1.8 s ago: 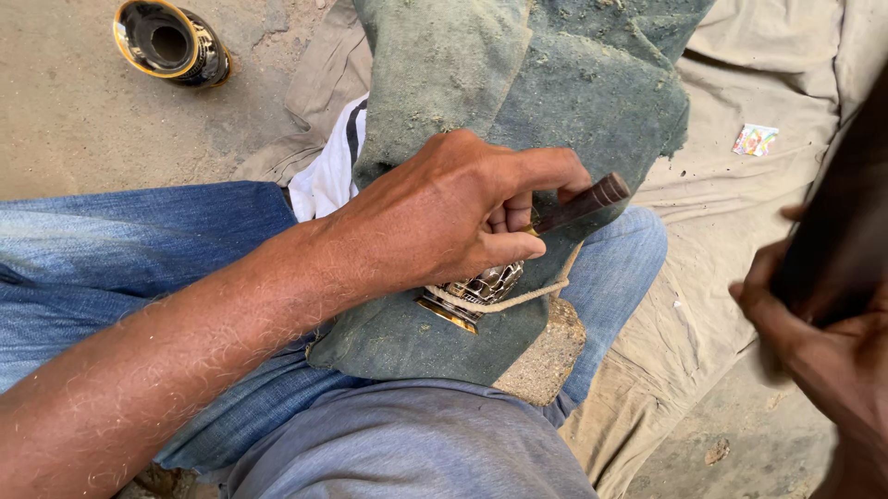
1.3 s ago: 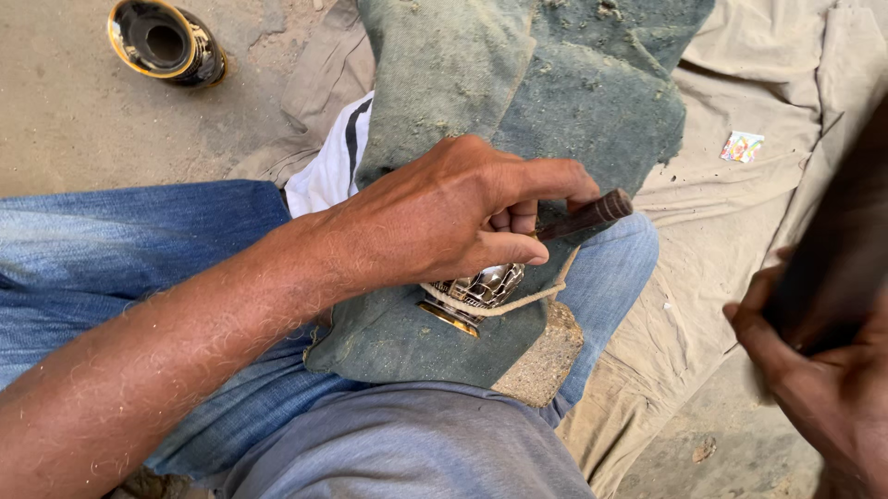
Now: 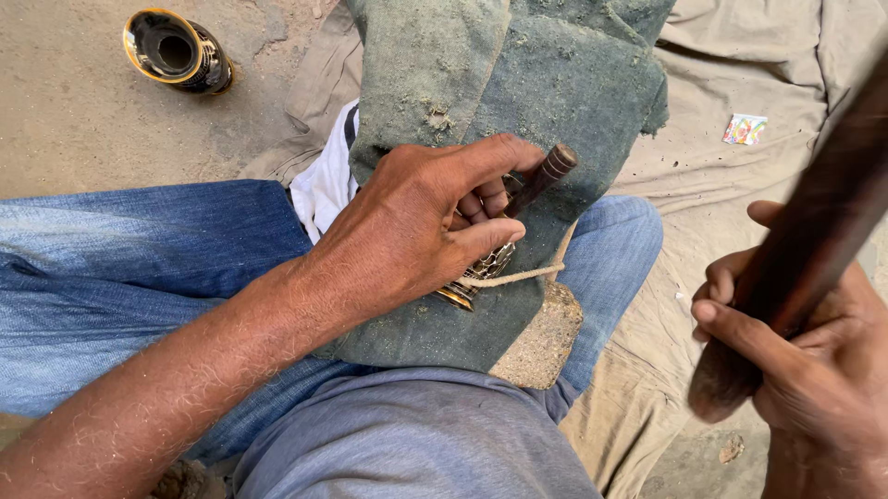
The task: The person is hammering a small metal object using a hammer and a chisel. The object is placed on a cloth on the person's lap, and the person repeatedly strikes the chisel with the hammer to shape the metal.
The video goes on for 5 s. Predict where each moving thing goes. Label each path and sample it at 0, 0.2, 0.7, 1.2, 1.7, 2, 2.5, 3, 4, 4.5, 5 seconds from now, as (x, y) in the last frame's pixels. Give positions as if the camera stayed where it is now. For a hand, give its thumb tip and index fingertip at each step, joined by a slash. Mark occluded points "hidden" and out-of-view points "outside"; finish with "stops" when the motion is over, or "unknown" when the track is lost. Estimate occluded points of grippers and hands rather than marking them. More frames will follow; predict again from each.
dark wooden mallet stick: (805, 243) (821, 266) (725, 210) (589, 240) (590, 219) (781, 288) (712, 196) (753, 186) (705, 224) (749, 141) (681, 197)
dark chisel with ringed handle: (538, 183) (526, 179) (543, 203) (439, 193) (479, 195) (521, 197) (532, 209) (534, 205) (534, 207) (535, 208) (540, 212)
left hand: (515, 237)/(537, 166) (511, 233)/(517, 177) (520, 242)/(542, 174) (428, 239)/(436, 178) (471, 240)/(477, 183) (505, 249)/(526, 172) (514, 252)/(528, 183) (514, 253)/(531, 181) (511, 255)/(530, 183) (517, 251)/(537, 176) (515, 252)/(539, 181)
right hand: (703, 305)/(768, 226) (730, 293)/(808, 205) (734, 289)/(752, 238) (545, 306)/(548, 243) (546, 296)/(559, 233) (687, 313)/(753, 261) (709, 298)/(744, 205) (710, 304)/(722, 233) (705, 286)/(725, 222) (682, 267)/(710, 169) (697, 289)/(691, 197)

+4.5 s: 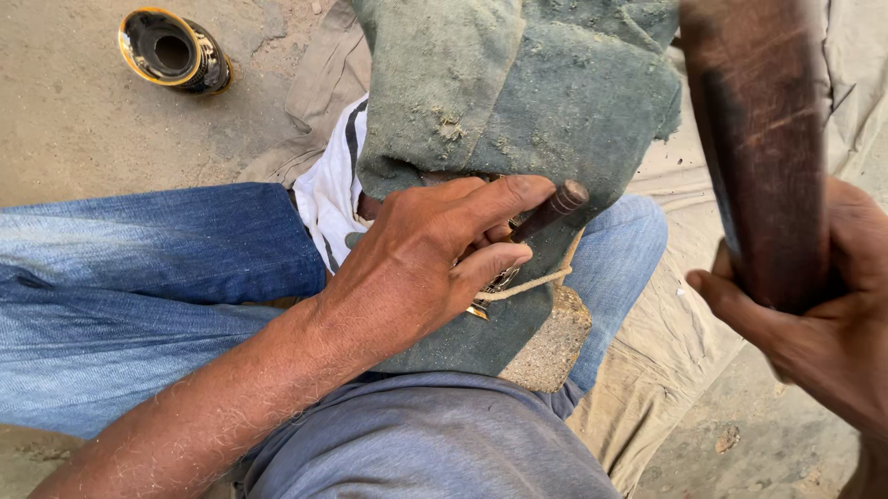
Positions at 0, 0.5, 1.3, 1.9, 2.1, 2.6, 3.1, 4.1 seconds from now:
dark wooden mallet stick: (760, 146) (690, 201) (778, 211) (826, 301) (837, 176) (769, 125) (740, 146) (719, 194)
dark chisel with ringed handle: (545, 215) (549, 219) (554, 219) (537, 162) (525, 159) (538, 167) (549, 172) (562, 186)
left hand: (526, 258)/(548, 183) (524, 258)/(549, 188) (523, 262)/(556, 188) (520, 221)/(527, 173) (523, 211)/(522, 164) (521, 222)/(539, 146) (528, 223)/(554, 145) (535, 238)/(574, 157)
right hand: (689, 271)/(720, 173) (704, 293)/(701, 202) (719, 316)/(759, 222) (786, 280)/(819, 243) (730, 259)/(781, 177) (747, 248)/(755, 181) (732, 262)/(744, 234) (728, 292)/(746, 215)

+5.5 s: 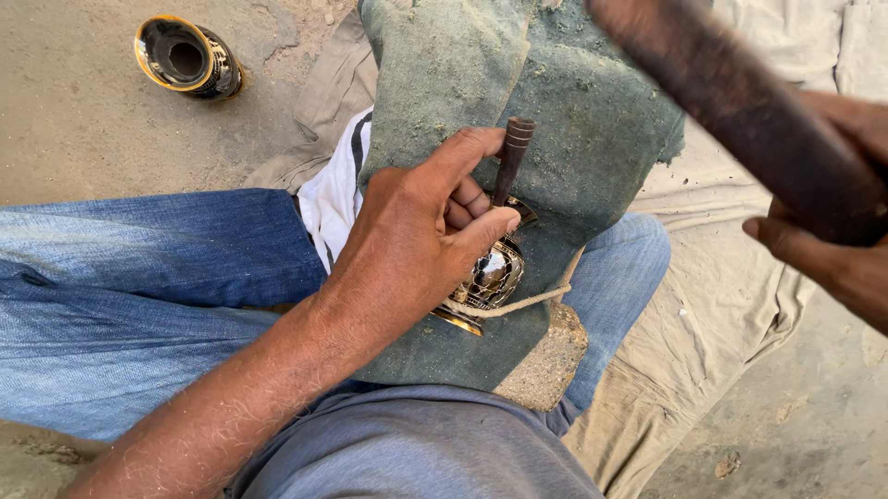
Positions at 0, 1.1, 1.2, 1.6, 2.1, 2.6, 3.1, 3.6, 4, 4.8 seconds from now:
dark wooden mallet stick: (742, 104) (770, 119) (740, 121) (718, 132) (808, 108) (725, 167) (760, 135) (809, 138) (852, 135) (789, 197)
dark chisel with ringed handle: (508, 165) (528, 174) (528, 176) (530, 177) (529, 175) (535, 175) (540, 184) (548, 186) (558, 192) (549, 196)
left hand: (509, 222)/(509, 146) (537, 219)/(545, 129) (527, 225)/(536, 148) (523, 229)/(530, 155) (515, 231)/(524, 163) (522, 233)/(533, 162) (542, 232)/(561, 153) (544, 240)/(570, 156) (540, 245)/(578, 159) (595, 241)/(651, 140)
right hand: (757, 226)/(768, 151) (750, 246)/(742, 197) (747, 240)/(743, 189) (741, 228)/(742, 165) (733, 224)/(740, 177) (766, 249)/(788, 227) (764, 258)/(801, 261) (779, 287)/(807, 269) (782, 303)/(807, 283) (781, 316)/(801, 306)

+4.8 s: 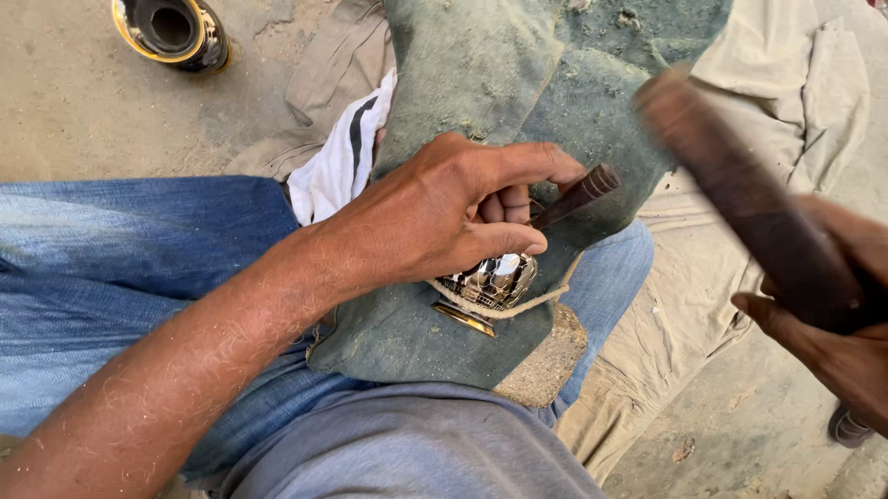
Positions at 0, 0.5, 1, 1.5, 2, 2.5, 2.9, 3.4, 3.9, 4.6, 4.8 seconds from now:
dark wooden mallet stick: (756, 205) (745, 228) (844, 292) (744, 178) (611, 290) (629, 286) (772, 277) (785, 309) (755, 337) (768, 328) (765, 334)
dark chisel with ringed handle: (570, 200) (574, 204) (566, 187) (555, 159) (503, 446) (558, 172) (586, 202) (616, 241) (623, 242) stops
left hand: (613, 246)/(678, 151) (573, 256)/(630, 171) (548, 238)/(588, 170) (542, 230)/(565, 157) (479, 478)/(512, 425) (544, 227)/(573, 167) (551, 250)/(586, 199) (562, 276)/(629, 224) (566, 278)/(626, 238) (565, 284)/(648, 241) (562, 283)/(649, 241)
right hand: (743, 315)/(761, 306) (744, 299)/(781, 283) (786, 272)/(815, 238) (733, 281)/(767, 214) (577, 295)/(588, 274) (590, 298)/(607, 280) (660, 322)/(698, 300) (683, 375)/(713, 348) (694, 404)/(723, 371) (703, 393)/(737, 372) (705, 397)/(734, 377)

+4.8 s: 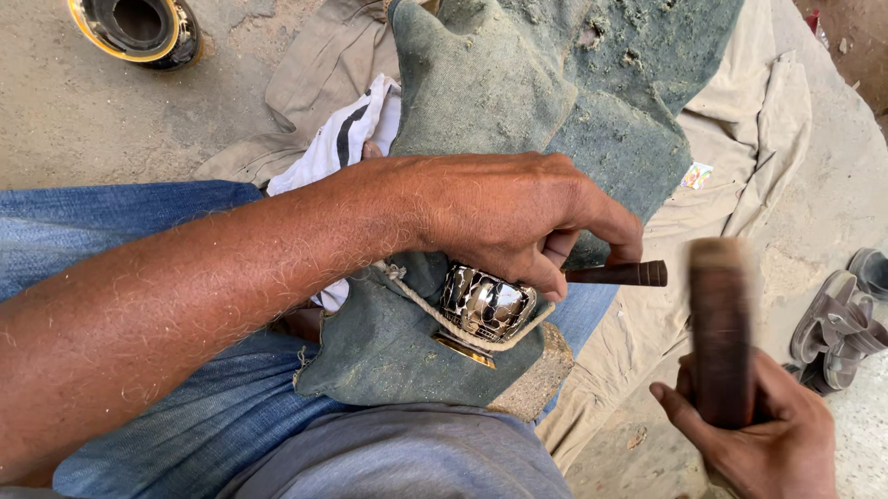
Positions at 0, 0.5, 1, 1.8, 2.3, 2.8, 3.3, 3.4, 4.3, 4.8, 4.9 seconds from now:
dark wooden mallet stick: (721, 344) (800, 345) (696, 346) (777, 346) (699, 156) (670, 151) (676, 164) (794, 111) (726, 128) (636, 161) (713, 127)
dark chisel with ringed handle: (612, 274) (613, 278) (603, 277) (544, 213) (506, 207) (512, 210) (515, 214) (516, 211) (524, 218) stops
left hand: (553, 306)/(637, 268) (552, 312)/(637, 273) (562, 304)/(648, 267) (521, 264)/(539, 204) (514, 257)/(503, 189) (513, 261)/(508, 200) (516, 269)/(510, 197) (515, 269)/(510, 198) (517, 272)/(519, 204) stops
right hand: (667, 400)/(693, 383) (673, 397)/(703, 390) (662, 409)/(696, 392) (683, 363)/(742, 317) (745, 242)/(755, 161) (713, 222)/(719, 149) (704, 217)/(696, 158) (715, 207)/(713, 142) (681, 227)/(695, 166) (707, 251)/(697, 169) (709, 236)/(710, 155)

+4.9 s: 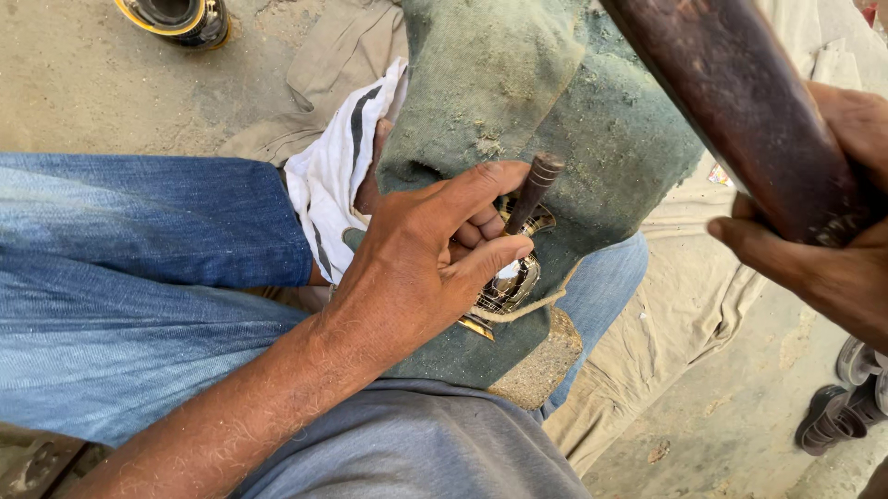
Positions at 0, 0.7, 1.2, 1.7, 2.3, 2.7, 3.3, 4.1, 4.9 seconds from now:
dark wooden mallet stick: (742, 111) (697, 119) (663, 135) (812, 119) (736, 161) outside (850, 123) (834, 196) (796, 237)
dark chisel with ringed handle: (530, 197) (535, 195) (532, 204) (537, 199) (541, 205) (538, 187) (547, 177) (547, 224) (564, 236)
left hand: (522, 252)/(527, 178) (524, 251)/(529, 184) (524, 255)/(530, 184) (525, 256)/(533, 183) (538, 255)/(557, 171) (538, 236)/(548, 167) (532, 237)/(551, 165) (525, 273)/(546, 204) (562, 282)/(603, 192)
right hand: (737, 228)/(739, 141) (715, 227)/(689, 142) (705, 242)/(710, 144) (730, 242)/(750, 213) (727, 251)/(724, 195) (821, 219)/(850, 251) (769, 263)/(786, 217) (743, 354)/(750, 320) (737, 341)/(761, 330)

